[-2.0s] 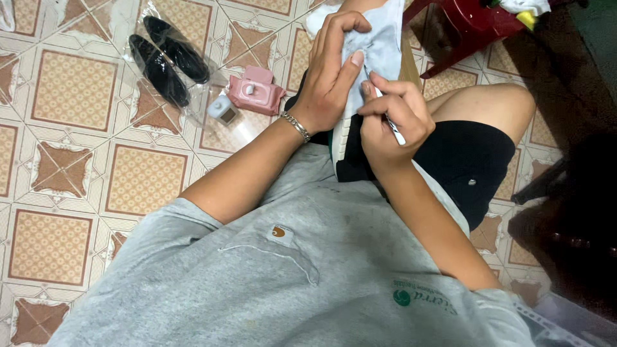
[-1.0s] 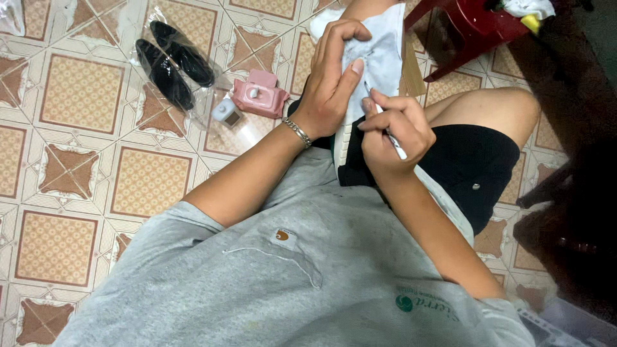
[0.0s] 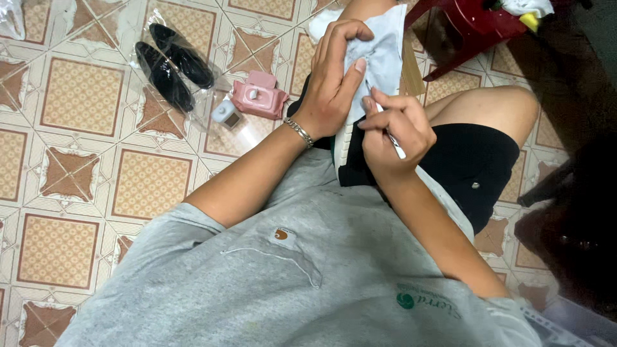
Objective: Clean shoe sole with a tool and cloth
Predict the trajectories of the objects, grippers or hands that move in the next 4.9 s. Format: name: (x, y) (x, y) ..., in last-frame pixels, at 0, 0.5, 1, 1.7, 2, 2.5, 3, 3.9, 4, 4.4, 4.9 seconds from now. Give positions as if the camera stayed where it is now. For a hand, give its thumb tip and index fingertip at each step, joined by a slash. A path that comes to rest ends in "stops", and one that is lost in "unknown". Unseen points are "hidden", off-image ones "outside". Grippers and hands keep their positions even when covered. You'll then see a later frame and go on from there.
white striped pick tool: (388, 128) (391, 127) (387, 102) (387, 124) (384, 102) (384, 104) (385, 114) (385, 114) (383, 114) (383, 100) (385, 100)
right hand: (370, 96)/(363, 120) (375, 97)/(366, 121) (373, 79)/(361, 102) (371, 95)/(361, 119) (371, 78)/(360, 103) (370, 80)/(360, 105) (371, 85)/(359, 108) (368, 84)/(361, 110) (368, 85)/(360, 109) (368, 78)/(359, 98) (371, 76)/(361, 101)

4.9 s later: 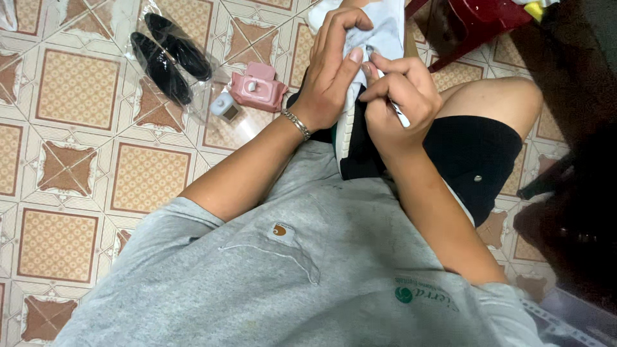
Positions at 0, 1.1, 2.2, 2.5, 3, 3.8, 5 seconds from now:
green and white sneaker with black sole: (363, 98) (380, 96) (374, 92) (378, 93) (384, 91) (384, 91) (372, 97)
white cleaning wipe: (377, 40) (385, 43) (369, 125) (362, 131) (363, 148) (410, 161) (385, 143)
white striped pick tool: (388, 93) (476, 100) (439, 121) (438, 135) (439, 162) (495, 162) (442, 120)
left hand: (357, 49)/(369, 30) (367, 56)/(378, 27) (376, 166)/(378, 168) (372, 181)/(367, 181) (366, 184)/(371, 195) (368, 115)/(356, 77) (351, 76)/(379, 43)
right hand: (373, 68)/(363, 94) (464, 83)/(473, 108) (424, 106)/(415, 84) (415, 121)/(410, 102) (366, 200)/(385, 158) (450, 168)/(462, 170) (390, 117)/(398, 108)

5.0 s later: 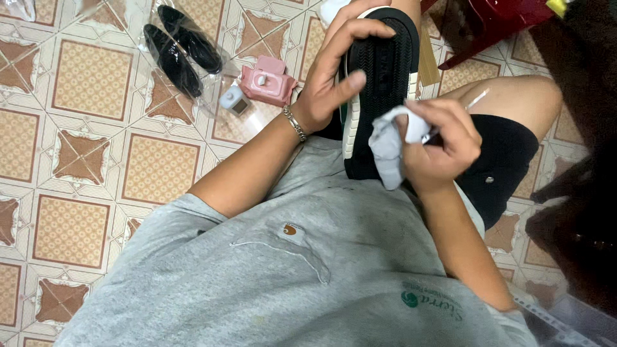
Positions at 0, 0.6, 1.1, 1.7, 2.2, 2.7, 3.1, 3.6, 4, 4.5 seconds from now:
white cleaning wipe: (393, 141) (390, 118) (387, 116) (382, 110) (380, 109) (383, 108) stops
white striped pick tool: (453, 118) (503, 114) (428, 133) (418, 126) (410, 122) (414, 131) (412, 131) (414, 125) (413, 129) (415, 123)
left hand: (359, 70)/(390, 36) (385, 87)/(392, 48) (385, 86)/(388, 74) (381, 93)/(390, 70) (381, 92)/(388, 69) (380, 90)/(388, 63) (383, 90)/(389, 66) (383, 91)/(390, 67) (385, 91)/(390, 66) (384, 93)/(395, 59)
right hand: (399, 114)/(408, 105) (459, 101)/(539, 58) (416, 116)/(427, 124) (394, 93)/(406, 112) (390, 90)/(403, 107) (388, 102)/(399, 122) (391, 99)/(398, 122) (393, 96)/(398, 119) (392, 99)/(395, 126) (398, 94)/(395, 123)

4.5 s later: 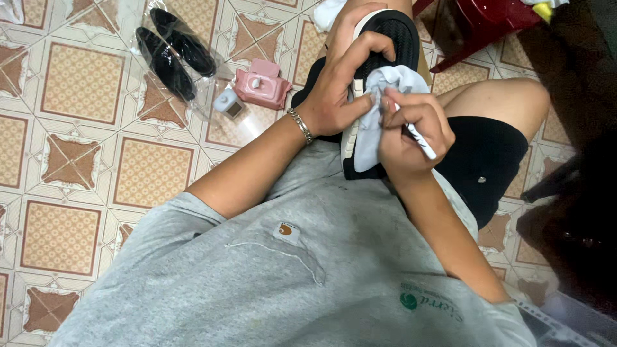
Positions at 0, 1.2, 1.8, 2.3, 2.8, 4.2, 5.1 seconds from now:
white striped pick tool: (409, 125) (430, 128) (432, 127) (423, 123) (435, 110) (431, 111) (439, 119)
left hand: (378, 96)/(389, 62) (379, 99)/(396, 58) (380, 97)/(398, 57) (380, 94)/(396, 54) (385, 95)/(401, 49) (382, 95)/(402, 46) (381, 94)/(400, 44)
right hand: (392, 96)/(389, 125) (408, 98)/(414, 126) (406, 98)/(416, 121) (400, 97)/(408, 121) (407, 95)/(425, 106) (404, 94)/(420, 110) (413, 95)/(425, 112)

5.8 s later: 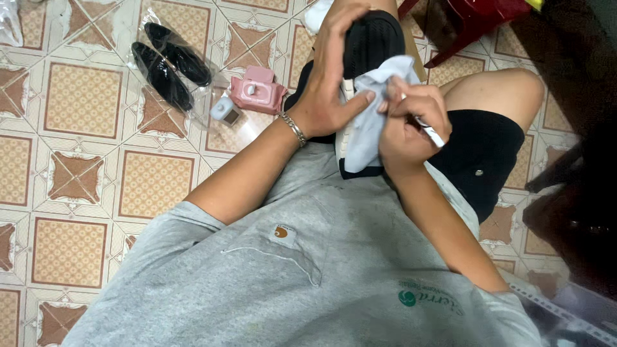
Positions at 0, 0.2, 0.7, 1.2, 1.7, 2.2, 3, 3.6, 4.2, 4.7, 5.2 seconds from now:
green and white sneaker with black sole: (371, 93) (370, 94) (373, 94) (370, 91) (367, 89) (367, 89) (365, 92) (357, 91) (363, 92) stops
white cleaning wipe: (372, 111) (373, 107) (380, 118) (383, 126) (395, 135) (393, 133) (435, 161) (439, 147) (393, 142) (370, 120) (375, 111)
white striped pick tool: (420, 120) (419, 117) (444, 114) (435, 125) (461, 129) (462, 131) (487, 154) (475, 134) (440, 142) (424, 104) (467, 143)
left hand: (377, 87)/(363, 12) (377, 89)/(364, 17) (376, 87)/(365, 14) (363, 98)/(386, 107) (369, 160)/(377, 165) (356, 142)/(360, 145) (348, 56)/(350, 8) (330, 56)/(330, 12) (350, 126)/(371, 83) (361, 102)/(346, 100) (358, 90)/(381, 81)
right hand: (397, 86)/(397, 111) (399, 81)/(396, 110) (414, 97)/(428, 117) (428, 107)/(437, 79) (397, 136)/(408, 131) (406, 145)/(413, 131) (464, 171)/(467, 159) (461, 146)/(470, 145) (408, 149)/(411, 156) (395, 85)/(402, 93) (483, 139)/(467, 91)

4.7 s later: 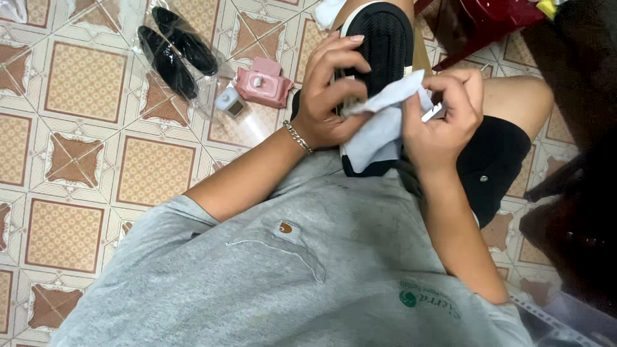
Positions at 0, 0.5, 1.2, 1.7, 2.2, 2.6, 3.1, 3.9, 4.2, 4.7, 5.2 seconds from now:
green and white sneaker with black sole: (377, 88) (381, 87) (382, 87) (383, 88) (388, 89) (387, 89) (386, 89) (384, 93) (389, 92) (381, 90) (380, 86)
white cleaning wipe: (384, 120) (390, 110) (382, 105) (383, 105) (391, 96) (389, 95) (389, 94) (385, 99) (394, 99) (392, 113) (404, 132)
white striped pick tool: (440, 106) (481, 148) (444, 111) (444, 104) (449, 110) (443, 113) (441, 109) (437, 114) (446, 113) (486, 126) (437, 139)
left hand: (377, 100)/(361, 97) (374, 88)/(398, 80) (385, 101)/(400, 64) (386, 102)/(398, 64) (394, 101)/(399, 19) (393, 99)/(397, 11) (394, 98)/(396, 18) (395, 102)/(392, 23) (397, 100)/(397, 21) (383, 97)/(400, 82) (391, 148)/(396, 153)
right hand: (411, 85)/(418, 94) (499, 145)/(486, 96) (416, 89)/(432, 104) (412, 86)/(429, 100) (418, 88)/(432, 103) (417, 89)/(427, 106) (416, 84)/(424, 103) (407, 92)/(418, 109) (418, 92)/(429, 111) (471, 104)/(483, 95) (408, 112)/(422, 109)

